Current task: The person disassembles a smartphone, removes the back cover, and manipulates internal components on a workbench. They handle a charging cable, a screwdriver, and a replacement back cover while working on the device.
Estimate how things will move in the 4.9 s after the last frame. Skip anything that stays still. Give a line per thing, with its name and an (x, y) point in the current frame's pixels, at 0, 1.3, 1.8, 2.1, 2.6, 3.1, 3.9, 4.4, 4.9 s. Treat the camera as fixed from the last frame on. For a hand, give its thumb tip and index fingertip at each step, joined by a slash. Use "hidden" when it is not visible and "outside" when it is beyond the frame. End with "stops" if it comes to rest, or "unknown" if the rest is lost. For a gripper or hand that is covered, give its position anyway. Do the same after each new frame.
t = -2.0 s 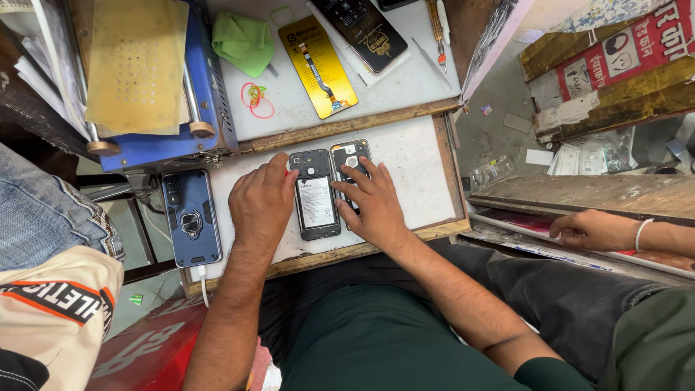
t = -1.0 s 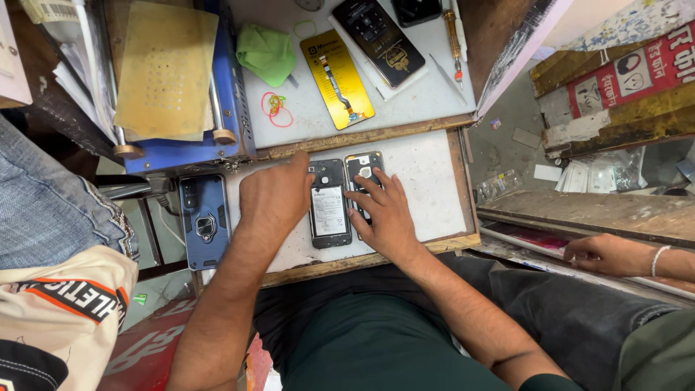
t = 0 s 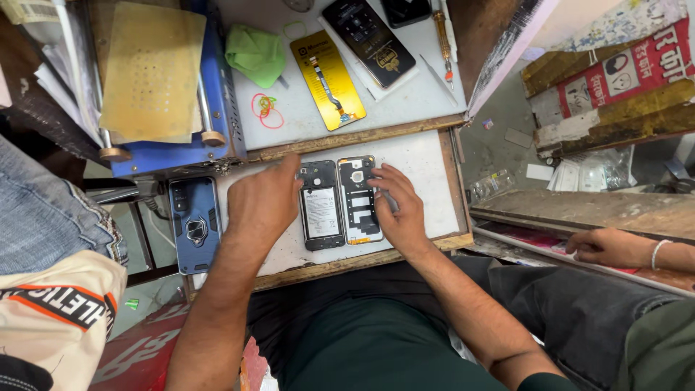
small red-handled screwdriver: hidden (288, 171) (282, 173) (281, 173) (282, 176) (318, 187) (302, 178) (313, 174) (323, 171)
left hand: (297, 182)/(293, 163) (301, 178)/(285, 159) (296, 180)/(281, 163) (293, 176)/(278, 159) (294, 172)/(277, 156) (329, 187)/(312, 166) (312, 178)/(298, 158) (327, 171)/(321, 157) (325, 167)/(319, 155)
right hand: (382, 196)/(372, 183) (369, 194)/(360, 182) (367, 194)/(359, 184) (365, 195)/(357, 184) (362, 193)/(355, 181) (353, 201)/(354, 194) (364, 196)/(357, 185) (432, 175)/(440, 155) outside

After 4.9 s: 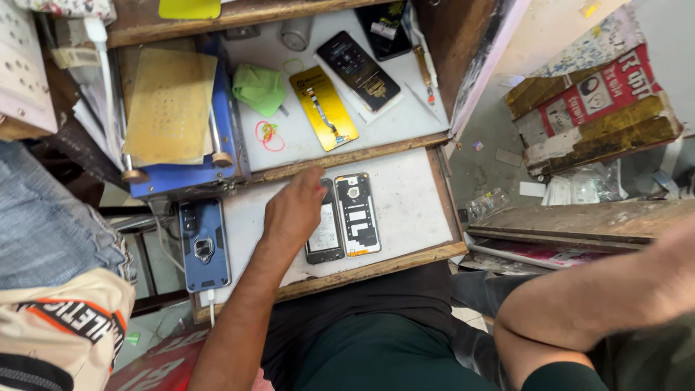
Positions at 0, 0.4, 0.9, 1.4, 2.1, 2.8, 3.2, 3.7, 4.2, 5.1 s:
small red-handled screwdriver: (323, 193) (323, 194) (323, 195) (319, 192) hidden hidden hidden (307, 195) (306, 196) hidden
left hand: (324, 190)/(319, 178) (324, 191)/(320, 179) (326, 192)/(321, 176) (324, 190)/(318, 178) (326, 190)/(318, 181) (326, 188)/(318, 175) (327, 191)/(319, 175) (323, 193)/(304, 178) (317, 194)/(300, 179) (331, 194)/(321, 185)
right hand: (658, 159)/(682, 123) (384, 200)/(380, 187) (366, 208)/(358, 199) (363, 209)/(355, 197) (365, 207)/(358, 194) (682, 251)/outside (607, 128)/(613, 106) (346, 212)/(346, 198) (359, 208)/(352, 197) (364, 206)/(353, 199)

